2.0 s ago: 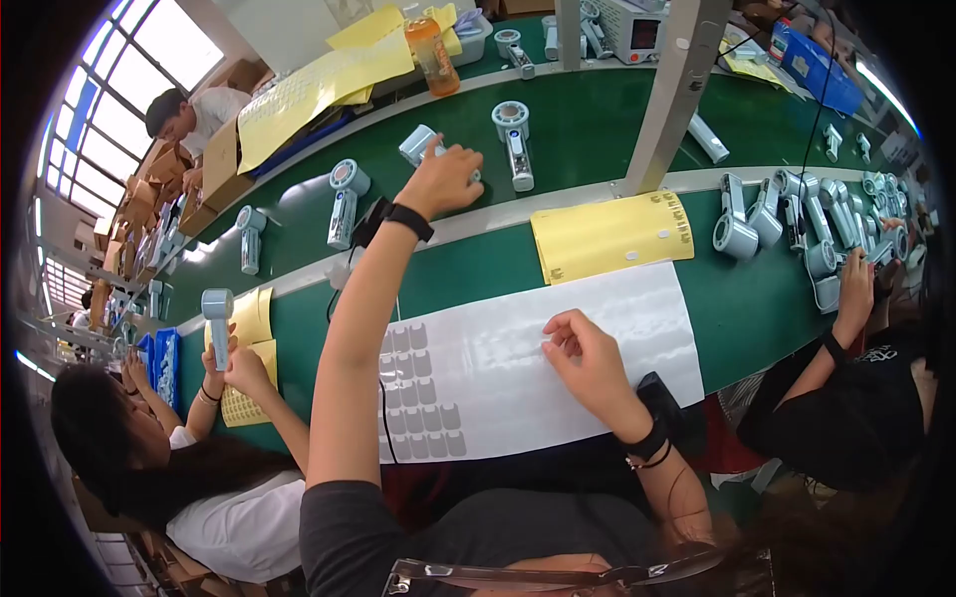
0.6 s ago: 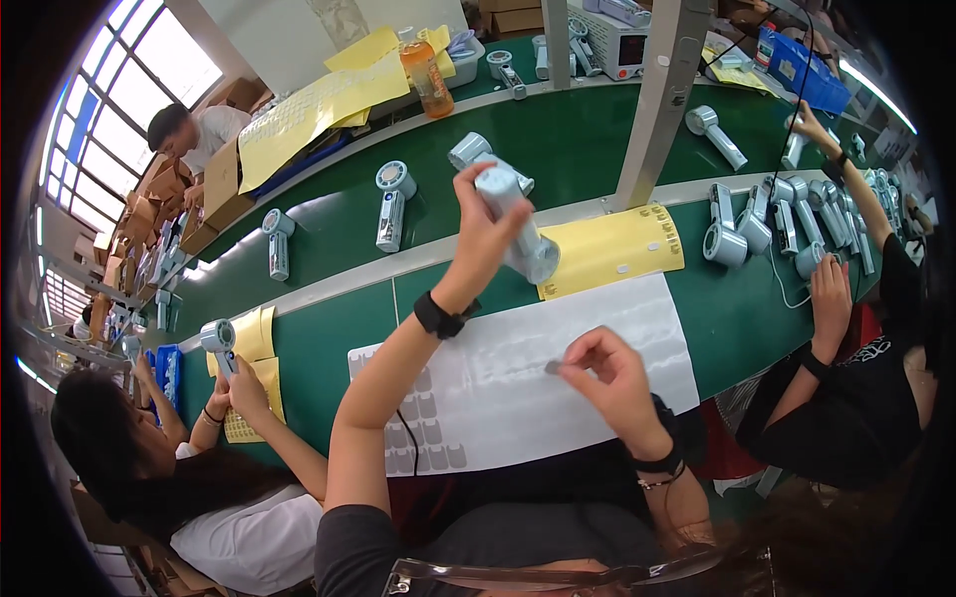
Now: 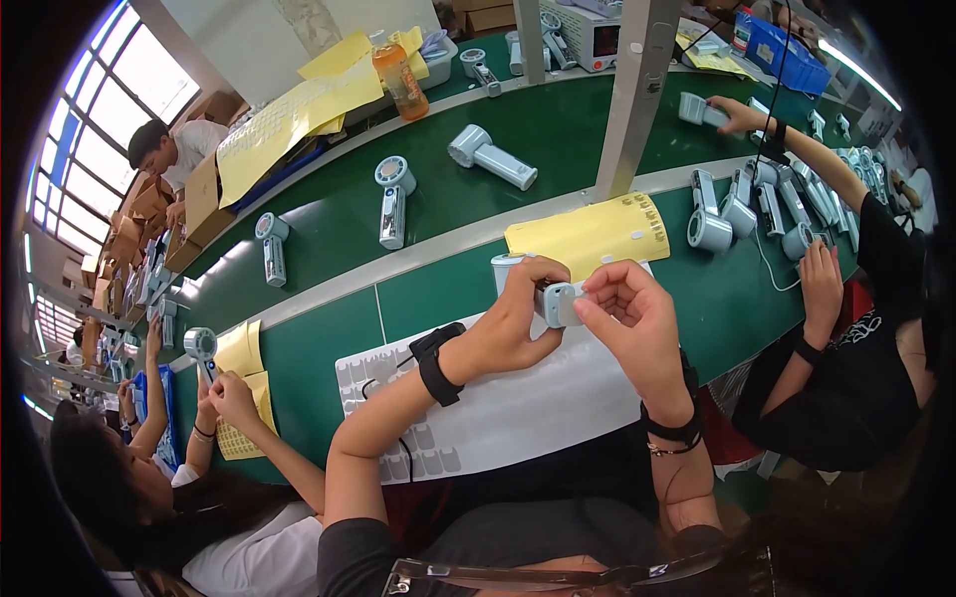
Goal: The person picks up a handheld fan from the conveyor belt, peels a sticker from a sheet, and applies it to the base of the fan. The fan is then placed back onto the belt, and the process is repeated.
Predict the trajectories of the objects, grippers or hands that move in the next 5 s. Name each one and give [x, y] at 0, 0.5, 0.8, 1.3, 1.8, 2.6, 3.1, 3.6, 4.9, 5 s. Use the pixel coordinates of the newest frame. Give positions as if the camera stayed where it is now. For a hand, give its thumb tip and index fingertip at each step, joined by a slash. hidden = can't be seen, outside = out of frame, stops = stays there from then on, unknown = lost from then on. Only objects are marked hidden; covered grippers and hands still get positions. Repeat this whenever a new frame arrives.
light blue handheld fan: [541, 291] [543, 292] [543, 292] [546, 290] [492, 229] [413, 181] [541, 141] stops
light blue handheld fan: [393, 200] [393, 200] [393, 200] [393, 200] [393, 200] [393, 200] [501, 165] [511, 273] [503, 291] [503, 291]
small grey sticker: hidden hidden hidden hidden hidden hidden hidden [544, 359] [527, 301] [527, 302]
left hand: [556, 327]/[560, 277] [554, 327]/[563, 279] [556, 328]/[563, 279] [566, 338]/[568, 284] [532, 307]/[533, 294] [515, 190]/[475, 189] [514, 168]/[490, 161] [543, 265]/[523, 243] [544, 293]/[529, 270] [544, 294]/[529, 271]
right hand: [577, 305]/[587, 288] [574, 307]/[605, 264] [574, 309]/[605, 266] [574, 310]/[604, 272] [592, 301]/[598, 284] [471, 461]/[457, 449] [457, 460]/[459, 456] [550, 356]/[559, 343] [533, 295]/[569, 267] [531, 297]/[569, 268]

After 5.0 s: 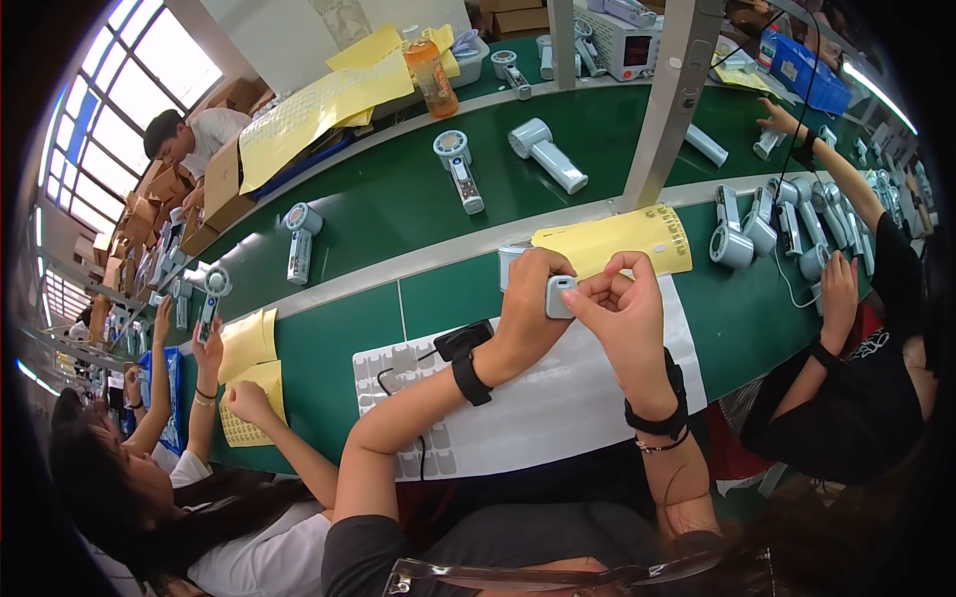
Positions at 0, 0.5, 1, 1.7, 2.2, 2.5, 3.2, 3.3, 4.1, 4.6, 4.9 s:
light blue handheld fan: [545, 287] [547, 278] [447, 174] [620, 130] stops
light blue handheld fan: [457, 169] [457, 169] [457, 169] [497, 150] [365, 200] [327, 209] [527, 233] [609, 272] [638, 287] [643, 286] [622, 287]
small grey sticker: [562, 300] [577, 324] hidden hidden hidden hidden hidden hidden hidden hidden hidden
small grey sticker: hidden hidden hidden hidden [430, 357] [430, 357] [600, 322] [625, 332] [615, 319] [615, 318] [608, 326]
left hand: [574, 294]/[563, 271] [591, 334]/[586, 305] [480, 214]/[478, 203] [500, 153]/[493, 127] [369, 142]/[347, 142] [342, 150]/[319, 143] [484, 207]/[547, 207] [567, 252]/[601, 263] [606, 295]/[626, 298] [613, 305]/[624, 294] [629, 345]/[622, 295]
right hand: [566, 295]/[603, 270] [593, 310]/[617, 284] [580, 312]/[588, 299] [498, 395]/[492, 377] [448, 354]/[439, 338] [441, 355]/[438, 346] [608, 319]/[616, 303] [638, 320]/[653, 289] [630, 314]/[664, 286] [628, 312]/[665, 288] [624, 317]/[654, 288]

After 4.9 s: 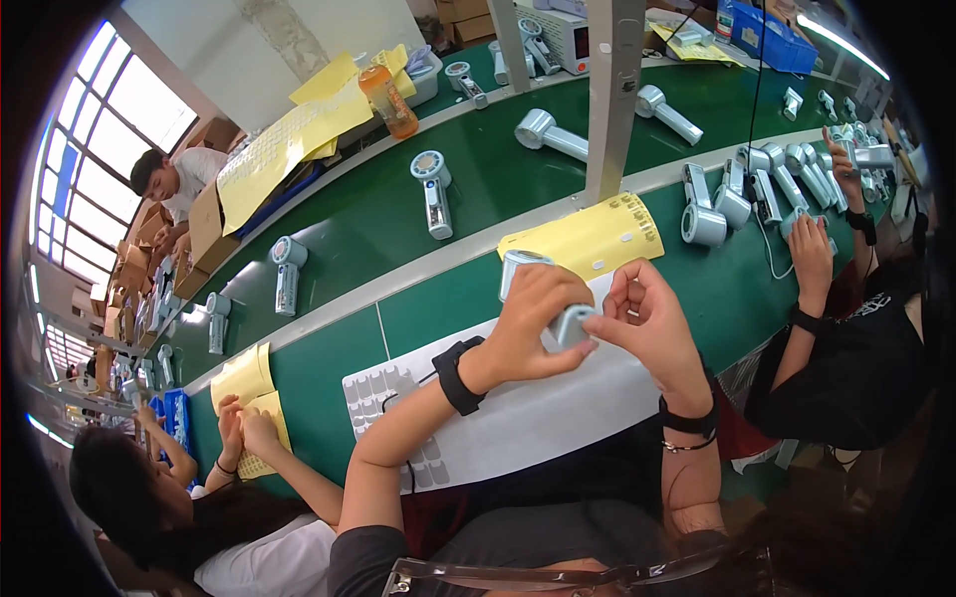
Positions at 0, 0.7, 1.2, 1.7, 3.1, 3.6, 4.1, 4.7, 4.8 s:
light blue handheld fan: [545, 301] [385, 199] [539, 132] stops
light blue handheld fan: [433, 193] [433, 193] [439, 187] [301, 237] [553, 332] [555, 332] [552, 332] stops
small grey sticker: hidden hidden [415, 397] [415, 397] [570, 356] [573, 355] [572, 356] [579, 370] [579, 376]
left hand: [593, 346]/[583, 296] [434, 214]/[434, 201] [471, 185]/[488, 163] [268, 200]/[303, 176] [547, 339]/[577, 334] [552, 340]/[581, 333] unknown
right hand: [587, 318]/[615, 284] [540, 360]/[539, 351] [463, 412]/[445, 393] [435, 394]/[425, 385] [584, 355]/[616, 302] [586, 353]/[619, 301] [584, 353]/[619, 303] [601, 365]/[621, 325] [591, 377]/[602, 335]

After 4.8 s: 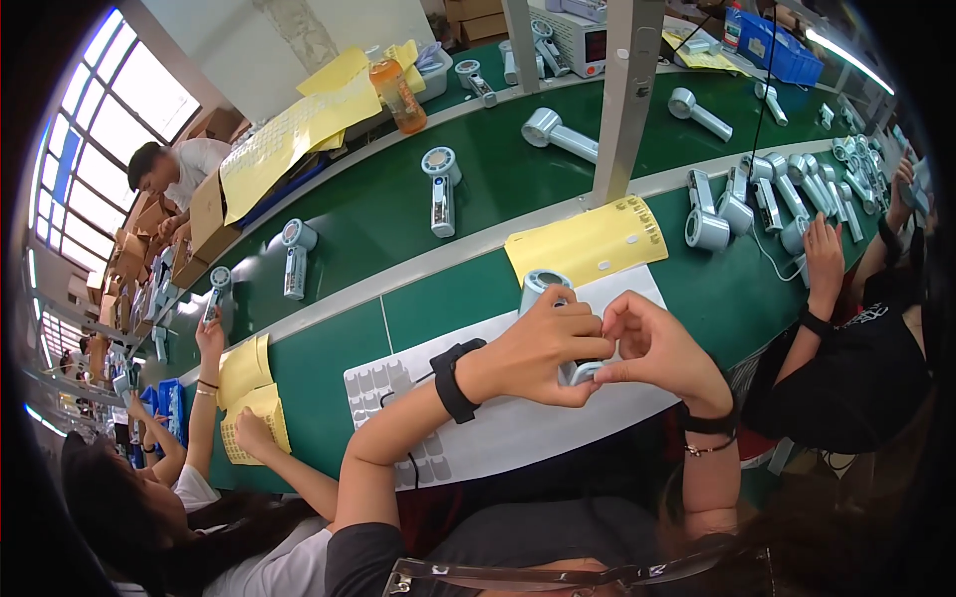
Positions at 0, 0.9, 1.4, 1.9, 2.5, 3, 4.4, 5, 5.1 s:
light blue handheld fan: [562, 324] [419, 186] [552, 153] stops
light blue handheld fan: [442, 190] [442, 190] [423, 182] [391, 207] [557, 326] [560, 327] [413, 193] [412, 193] [419, 185]
small grey sticker: hidden hidden hidden hidden [591, 357] [575, 345] hidden hidden hidden
left hand: [593, 383]/[588, 357] [468, 210]/[491, 185] [468, 174]/[461, 147] [360, 160]/[386, 148] [545, 329]/[576, 323] [550, 334]/[580, 324] [455, 229]/[450, 226] [466, 223]/[446, 204] [477, 218]/[445, 199]
right hand: [597, 374]/[608, 334] [536, 377]/[535, 361] [444, 418]/[434, 406] [431, 416]/[429, 407] [604, 351]/[628, 316] [584, 341]/[620, 300] [580, 335]/[585, 325] [461, 438]/[446, 426] [456, 443]/[441, 431]

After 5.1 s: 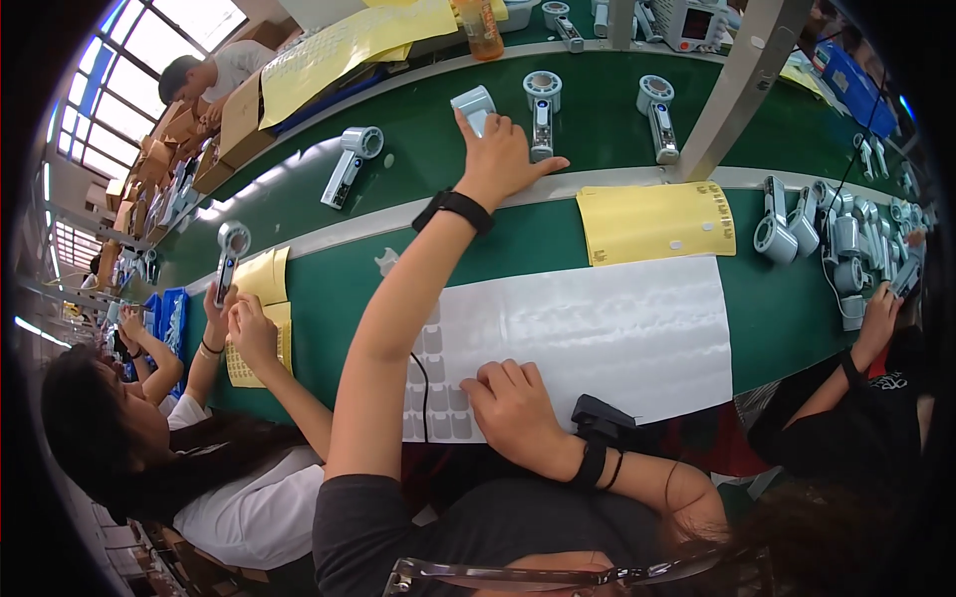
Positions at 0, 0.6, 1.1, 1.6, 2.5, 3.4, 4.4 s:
light blue handheld fan: [542, 113] [558, 140] [622, 253] [622, 264] [619, 265] [625, 262] [570, 214]
left hand: [544, 163]/[513, 136] [571, 124]/[554, 108] [625, 280]/[640, 235] [623, 296]/[650, 254] [623, 301]/[648, 256] [638, 307]/[651, 258] [588, 287]/[609, 260]
right hand: [481, 400]/[468, 385] [459, 396]/[458, 391] [657, 297]/[672, 262] [651, 283]/[683, 251] [646, 284]/[681, 255] [644, 280]/[683, 255] [661, 268]/[665, 260]

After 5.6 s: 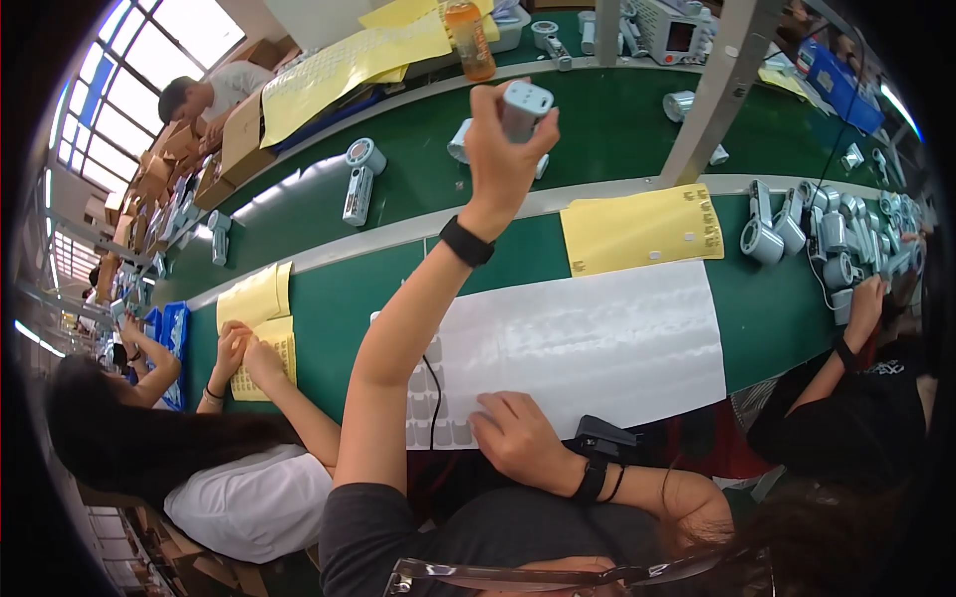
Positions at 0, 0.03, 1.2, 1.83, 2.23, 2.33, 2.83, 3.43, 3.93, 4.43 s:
light blue handheld fan: [521, 115] [520, 114] [537, 191] [615, 264] [614, 265] [615, 265] [615, 267] [572, 242] [466, 135] [489, 134]
small grey sticker: [462, 434] [462, 434] [462, 439] [641, 286] [636, 286] [636, 286] [636, 288] hidden hidden hidden
left hand: [564, 118]/[527, 96] [558, 118]/[520, 97] [572, 176]/[529, 159] [613, 307]/[642, 250] [613, 309]/[643, 254] [613, 310]/[643, 255] [617, 311]/[645, 258] [604, 276]/[611, 261] [512, 144]/[511, 140] [537, 161]/[560, 150]
right hand: [480, 432]/[478, 422] [480, 433]/[478, 422] [466, 426]/[466, 418] [652, 285]/[678, 256] [647, 282]/[680, 263] [648, 281]/[681, 263] [644, 283]/[680, 264] [664, 278]/[669, 274] [544, 349]/[542, 330] [470, 383]/[454, 363]

